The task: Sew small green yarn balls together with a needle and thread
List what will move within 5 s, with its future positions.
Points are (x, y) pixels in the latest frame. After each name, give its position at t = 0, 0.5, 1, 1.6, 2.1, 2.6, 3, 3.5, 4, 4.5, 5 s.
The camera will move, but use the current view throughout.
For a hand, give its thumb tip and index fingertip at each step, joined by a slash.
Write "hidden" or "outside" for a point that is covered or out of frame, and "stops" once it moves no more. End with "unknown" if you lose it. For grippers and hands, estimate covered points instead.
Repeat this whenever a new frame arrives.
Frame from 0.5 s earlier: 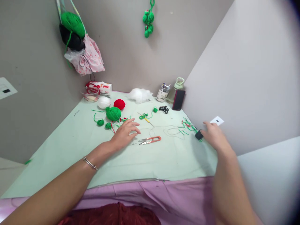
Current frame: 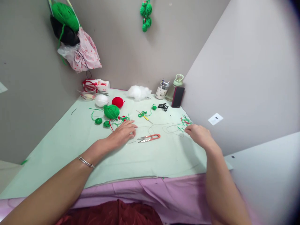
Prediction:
thin black thread strand: (157, 126) (157, 126) (159, 125) (145, 123) (136, 122) (135, 123) (135, 121) (136, 122) (135, 127) (133, 129) (139, 126)
left hand: (133, 134)/(133, 138) (119, 109)/(117, 110) (126, 112)/(123, 110) (131, 116)/(130, 117) (132, 118)/(133, 118) (134, 119)/(133, 120) (134, 119)/(135, 120) (134, 120)/(135, 119) (132, 117)/(133, 119) (133, 118)/(134, 119) (137, 124)/(139, 124)
right hand: (188, 131)/(186, 133) (187, 131)/(184, 132) (193, 117)/(195, 117) (145, 114)/(146, 116) (135, 121)/(137, 123) (134, 123)/(136, 125) (135, 123)/(137, 125) (136, 123)/(137, 124) (135, 127)/(135, 130) (138, 132)/(136, 134) (142, 124)/(142, 126)

